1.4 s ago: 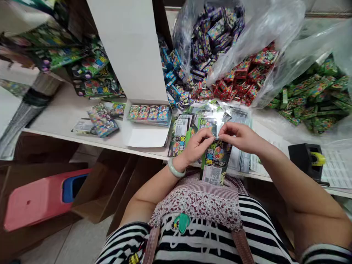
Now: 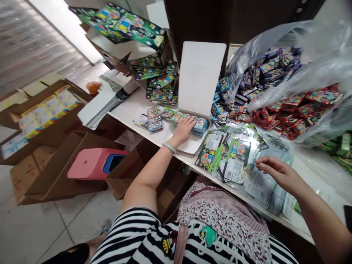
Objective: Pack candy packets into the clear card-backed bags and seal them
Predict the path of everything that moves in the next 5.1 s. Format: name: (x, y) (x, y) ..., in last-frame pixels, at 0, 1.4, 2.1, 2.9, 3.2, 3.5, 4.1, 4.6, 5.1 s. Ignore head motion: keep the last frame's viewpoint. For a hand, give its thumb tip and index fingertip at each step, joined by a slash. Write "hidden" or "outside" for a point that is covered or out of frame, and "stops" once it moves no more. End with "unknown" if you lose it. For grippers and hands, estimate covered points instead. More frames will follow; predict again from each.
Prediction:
filled card-backed candy bag: (179, 119) (190, 120) stops
clear bag with black-green card: (238, 158) (241, 163) (242, 161) (251, 155) (263, 146) (261, 138) (249, 151) (253, 177) (254, 185)
left hand: (188, 129)/(195, 121) (226, 164)/(228, 154) (217, 147)/(216, 144) (245, 145)/(245, 148) (250, 150)/(256, 141) (248, 140)/(257, 134) (251, 143)/(247, 137) (255, 159)/(250, 150) (254, 170)/(252, 156)
right hand: (258, 165)/(255, 165) (246, 164)/(231, 151) (249, 159)/(247, 153) (262, 146)/(268, 144) (274, 151)/(268, 148) (275, 142)/(264, 140) (255, 171)/(252, 170) (263, 186)/(264, 171) (269, 177)/(270, 166)

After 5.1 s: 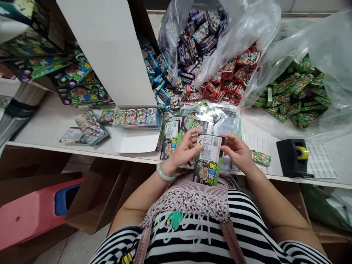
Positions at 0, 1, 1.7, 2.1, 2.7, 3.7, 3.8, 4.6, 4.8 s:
clear bag with black-green card: (208, 159) (212, 165) (202, 162) (200, 162) (209, 162) (200, 162) (195, 156) (191, 133) (193, 132)
green candy packet: hidden hidden hidden hidden hidden hidden hidden (266, 121) (239, 129)
left hand: (205, 146)/(202, 134) (203, 144)/(203, 147) (202, 143)/(202, 142) (205, 140)/(204, 139) (208, 140)/(207, 141) (206, 143)/(209, 137) (194, 132)/(195, 128) (189, 131)/(184, 123) (214, 138)/(213, 132)
right hand: (219, 146)/(219, 136) (217, 144)/(217, 146) (237, 138)/(233, 134) (245, 130)/(242, 129) (219, 139)/(222, 141) (207, 138)/(206, 137) (227, 126)/(224, 125) (278, 113)/(272, 114) (246, 122)/(242, 120)

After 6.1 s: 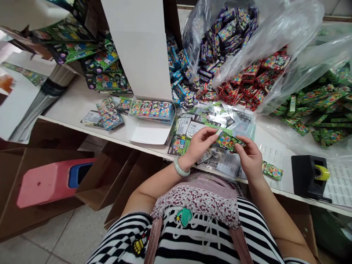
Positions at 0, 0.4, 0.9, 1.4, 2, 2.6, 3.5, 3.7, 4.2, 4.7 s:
clear bag with black-green card: (202, 132) (202, 132) (202, 132) (214, 135) (209, 135) (208, 139) (199, 137) (196, 136) (200, 135) (204, 141)
green candy packet: (228, 142) (226, 143) (223, 142) (238, 143) (244, 136) (232, 141) hidden hidden hidden hidden
red candy packet: hidden hidden hidden hidden hidden hidden (240, 98) (243, 113) (236, 132) (232, 145)
left hand: (219, 136)/(218, 133) (217, 136)/(219, 134) (215, 137)/(217, 131) (216, 147)/(217, 125) (208, 148)/(216, 124) (208, 153)/(214, 127) (198, 146)/(198, 119) (198, 146)/(198, 120) (202, 151)/(203, 124) (203, 154)/(209, 127)
right hand: (234, 144)/(236, 137) (232, 146)/(233, 139) (228, 156)/(231, 134) (234, 155)/(237, 135) (239, 146)/(248, 126) (228, 158)/(235, 131) (238, 100)/(243, 102) (245, 115)/(248, 112) (234, 143)/(238, 126) (235, 156)/(227, 138)

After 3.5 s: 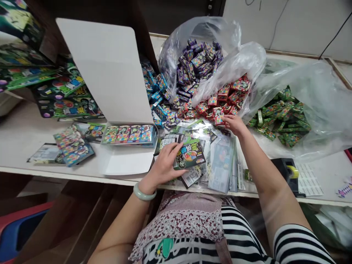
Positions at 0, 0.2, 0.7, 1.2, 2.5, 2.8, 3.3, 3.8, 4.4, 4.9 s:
clear bag with black-green card: (186, 155) (185, 155) (191, 156) (194, 161) (176, 156) (170, 155) (172, 156) (184, 157) (189, 166) (195, 162)
red candy packet: (219, 116) (224, 129) (221, 147) (220, 164) hidden hidden hidden hidden hidden hidden
purple candy packet: hidden hidden hidden hidden (170, 121) (169, 122) (208, 140) (219, 140) (215, 164) (211, 161)
left hand: (187, 169)/(183, 142) (187, 168)/(184, 143) (191, 173)/(189, 146) (193, 176)/(195, 149) (179, 175)/(168, 144) (174, 173)/(162, 143) (176, 173)/(167, 146) (185, 175)/(181, 147) (188, 182)/(190, 153) (191, 179)/(190, 150)
right hand: (218, 117)/(221, 118) (226, 131)/(227, 128) (221, 158)/(222, 141) (224, 173)/(214, 157) (174, 128)/(171, 122) (173, 121)/(169, 118) (214, 144)/(207, 143) (216, 150)/(219, 134) (221, 173)/(210, 158) (214, 174)/(205, 148)

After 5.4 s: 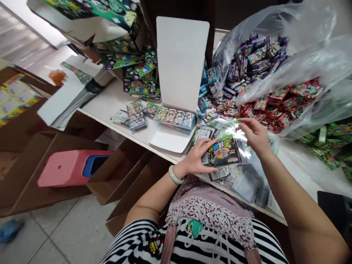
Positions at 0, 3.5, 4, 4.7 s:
clear bag with black-green card: (221, 153) (231, 156) (233, 177) (230, 179)
blue candy packet: hidden (247, 153) (240, 157) (237, 163)
left hand: (218, 173)/(219, 140) (231, 177)/(227, 147) (229, 173)/(229, 151) (229, 177)/(231, 156)
right hand: (234, 126)/(232, 123) (241, 172)/(246, 152) (247, 168)/(255, 159) (241, 174)/(240, 163)

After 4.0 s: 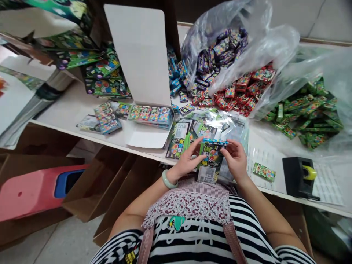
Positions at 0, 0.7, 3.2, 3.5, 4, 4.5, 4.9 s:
clear bag with black-green card: (211, 161) (209, 163) hidden (217, 186) (216, 181) (215, 182) (215, 187)
blue candy packet: (215, 142) (213, 147) hidden (227, 178) (221, 171) (220, 170) (228, 170)
left hand: (207, 158)/(205, 138) (207, 162)/(207, 142) (192, 163)/(190, 148) (192, 162)/(189, 148) (191, 162)/(189, 148) (191, 162)/(189, 148) (195, 169)/(191, 149)
right hand: (222, 151)/(228, 142) (217, 156)/(216, 148) unknown

